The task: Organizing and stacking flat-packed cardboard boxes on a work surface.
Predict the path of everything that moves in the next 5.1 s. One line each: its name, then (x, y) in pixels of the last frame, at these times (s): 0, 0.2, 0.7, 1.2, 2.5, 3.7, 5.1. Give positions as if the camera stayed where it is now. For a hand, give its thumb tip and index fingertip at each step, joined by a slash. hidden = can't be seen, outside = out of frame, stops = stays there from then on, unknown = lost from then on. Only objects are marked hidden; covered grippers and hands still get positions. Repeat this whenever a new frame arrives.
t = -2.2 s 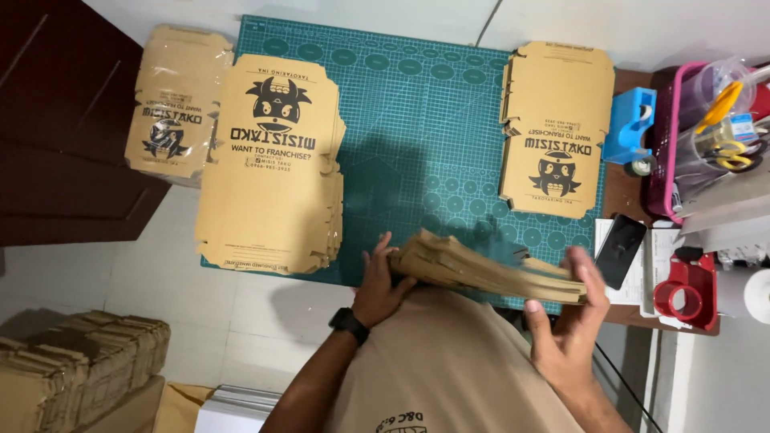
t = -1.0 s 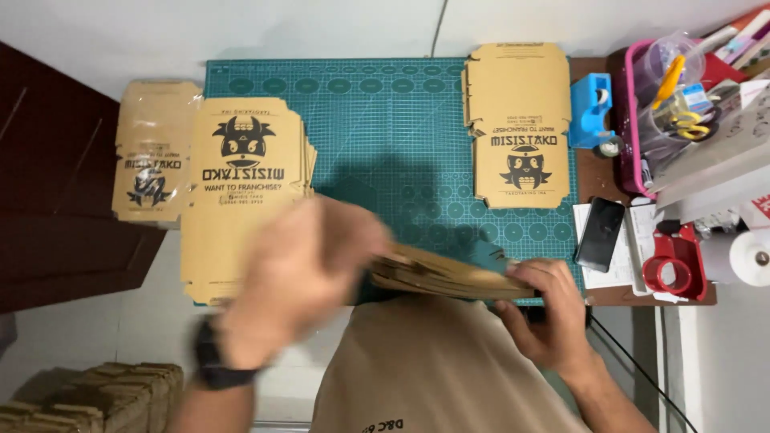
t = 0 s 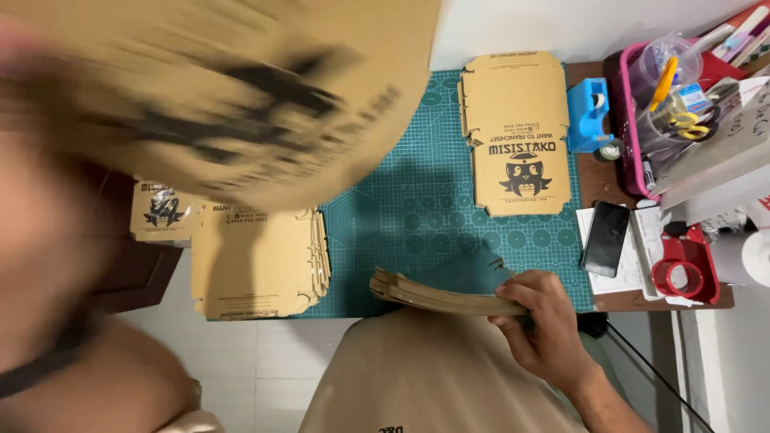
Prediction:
thick stack of printed flat cardboard boxes: (445, 297) (444, 296) (475, 298) (454, 284) (471, 329) (481, 338) (468, 309)
single printed flat cardboard box: (247, 102) (413, 180) (500, 255) hidden hidden hidden hidden
left hand: (136, 59)/(185, 76) (384, 151)/(387, 156) (450, 263)/(447, 272) (405, 341)/(365, 232) (415, 342)/(407, 314) (407, 314)/(404, 313) (408, 313)/(387, 273)
right hand: (494, 314)/(501, 294) (495, 315)/(503, 292) (495, 311)/(503, 288) (492, 333)/(550, 272) (524, 302)/(506, 263) (484, 259)/(469, 252) (583, 278)/(546, 264)

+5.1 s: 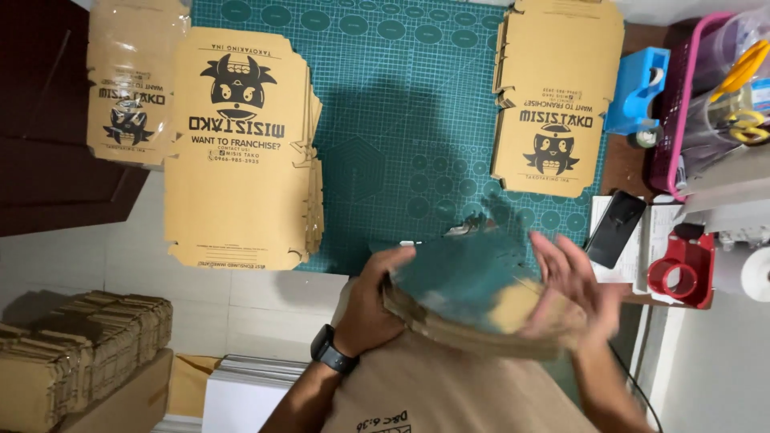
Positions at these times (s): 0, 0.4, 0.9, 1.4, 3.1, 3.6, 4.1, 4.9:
thick stack of printed flat cardboard boxes: (479, 301) (478, 289) (471, 295) (451, 305) (421, 279) (436, 251) (388, 260) (505, 381)
left hand: (419, 302)/(404, 258) (430, 296)/(394, 230) (427, 310)/(385, 251) (420, 296)/(407, 277) unknown
right hand: (603, 284)/(561, 258) (510, 307)/(585, 259) (514, 318)/(577, 280) (472, 334)/(468, 278) (625, 306)/(567, 275) (615, 305)/(549, 265) (471, 276)/(439, 272) outside/(486, 343)

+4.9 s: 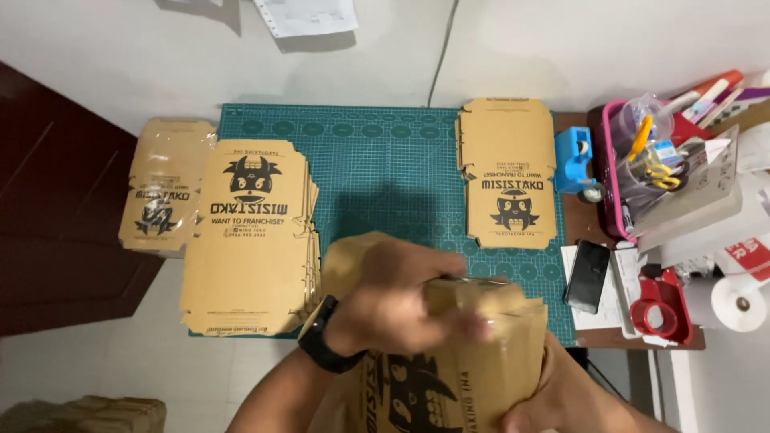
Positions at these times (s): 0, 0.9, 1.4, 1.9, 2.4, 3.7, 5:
thick stack of printed flat cardboard boxes: (445, 349) (460, 410) outside (507, 432) (493, 428) (432, 365) (447, 408)
left hand: (491, 336)/(435, 310) (430, 413)/(405, 348) outside/(453, 372) outside/(502, 316) outside/(480, 308) (380, 362)/(432, 251) (396, 407)/(442, 288)
right hand: (500, 431)/(441, 338) outside/(489, 415) outside/(506, 340) outside outside outside/(509, 415) outside

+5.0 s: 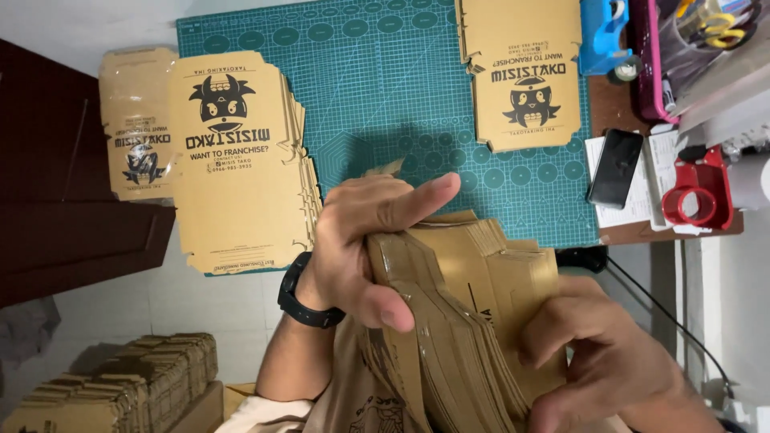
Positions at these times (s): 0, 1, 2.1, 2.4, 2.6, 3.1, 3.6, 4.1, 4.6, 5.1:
thick stack of printed flat cardboard boxes: (463, 319) (454, 326) (486, 254) (483, 255) (484, 260) (487, 268) (488, 261) (486, 261) (489, 263) (498, 263)
left hand: (400, 324)/(447, 181) (392, 333)/(441, 192) (426, 255)/(465, 117) (420, 255)/(461, 118) (420, 260)/(464, 123) (426, 273)/(464, 129) (426, 269)/(466, 122) (425, 268)/(463, 121) (428, 268)/(466, 124) (432, 273)/(460, 117)
right hand: outside/(546, 368) outside/(528, 383) (549, 366)/(553, 319) (546, 363)/(552, 320) (546, 373)/(550, 325) (556, 328)/(556, 313) (529, 383)/(544, 328) (523, 383)/(535, 335) (529, 384)/(544, 334) (546, 338)/(547, 322)

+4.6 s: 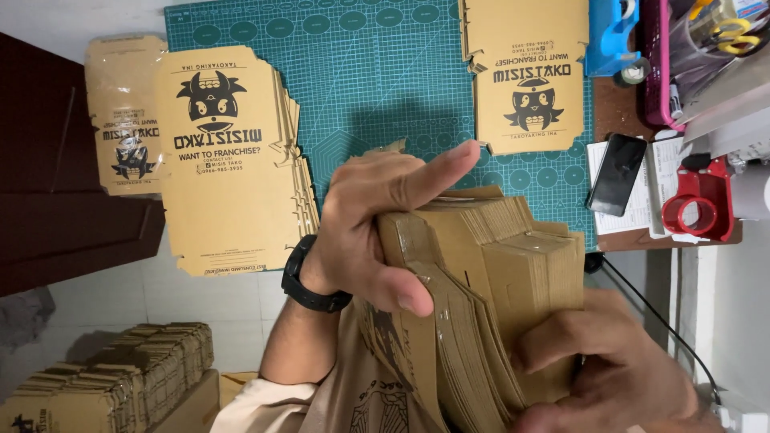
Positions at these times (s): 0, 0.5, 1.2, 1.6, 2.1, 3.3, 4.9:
thick stack of printed flat cardboard boxes: (484, 301) (493, 305) (494, 289) (492, 287) (495, 286) (504, 288) hidden
left hand: (419, 308)/(464, 153) (424, 313)/(458, 146) (428, 303)/(459, 143) (420, 302)/(450, 139) (432, 295)/(453, 139) (428, 300)/(451, 135) (359, 32)/(359, 66)
right hand: (521, 427)/(538, 372) (540, 378)/(542, 372) (518, 426)/(531, 370) (522, 419)/(529, 360) (509, 405)/(517, 360) (517, 368)/(529, 342) unknown

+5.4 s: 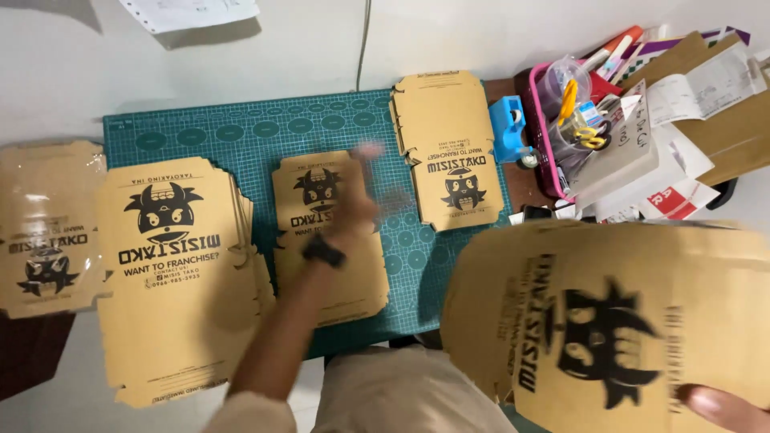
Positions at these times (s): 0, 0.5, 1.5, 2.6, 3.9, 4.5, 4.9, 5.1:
thick stack of printed flat cardboard boxes: hidden (522, 303) (460, 233) (493, 225) (459, 151) (456, 157) (454, 157) (458, 151)
left hand: (390, 198)/(364, 146) (350, 292)/(370, 278) (402, 313)/(383, 295) (464, 268)/(424, 236) (438, 176)/(403, 172) (428, 198)/(422, 196) (437, 197)/(420, 191) (437, 189)/(420, 188)

